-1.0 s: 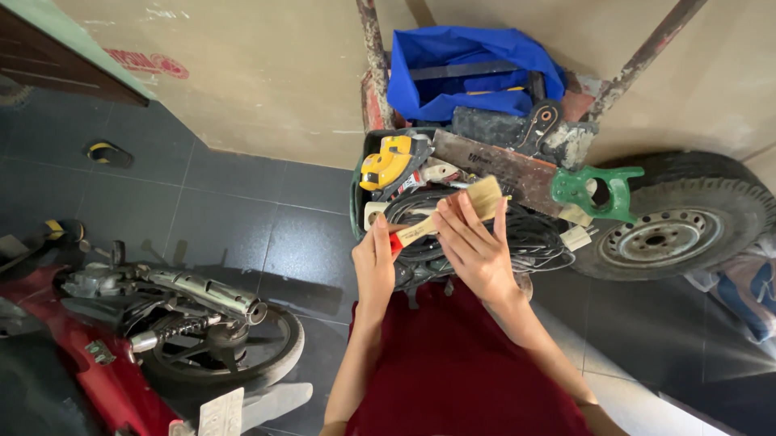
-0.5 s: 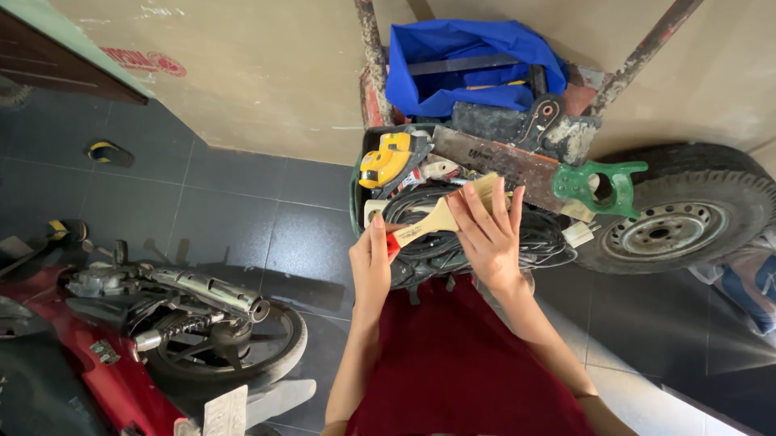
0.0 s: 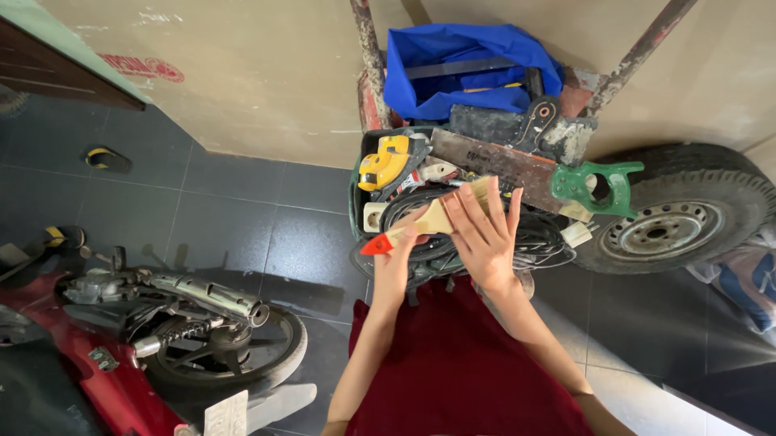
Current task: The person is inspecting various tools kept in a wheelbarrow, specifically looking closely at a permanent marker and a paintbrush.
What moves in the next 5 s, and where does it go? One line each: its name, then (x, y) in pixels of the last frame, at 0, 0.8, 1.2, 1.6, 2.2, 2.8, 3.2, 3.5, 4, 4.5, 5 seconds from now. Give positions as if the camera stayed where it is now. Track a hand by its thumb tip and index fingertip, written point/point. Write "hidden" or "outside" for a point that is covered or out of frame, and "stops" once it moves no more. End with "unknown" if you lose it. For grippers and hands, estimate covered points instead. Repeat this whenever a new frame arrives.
paintbrush with red-tipped wooden handle: (432, 218) (425, 216) (419, 218) (422, 219) (425, 216) (417, 219) (415, 215) (418, 213) (422, 215) (424, 217) (431, 232)
left hand: (412, 226)/(424, 209) (398, 228)/(411, 209) (388, 228)/(403, 210) (386, 229)/(407, 212) (398, 227)/(411, 208) (387, 228)/(402, 210) (381, 226)/(398, 213) (380, 226)/(402, 209) (381, 224)/(406, 213) (398, 231)/(409, 211) (427, 247)/(427, 220)
right hand: (456, 226)/(450, 202) (465, 228)/(467, 196) (465, 232)/(480, 193) (469, 233)/(478, 197) (470, 229)/(472, 191) (456, 236)/(461, 199) (458, 246)/(446, 223) (458, 248)/(442, 226) (465, 245)/(457, 224) (475, 238)/(464, 215) (472, 234)/(490, 196)

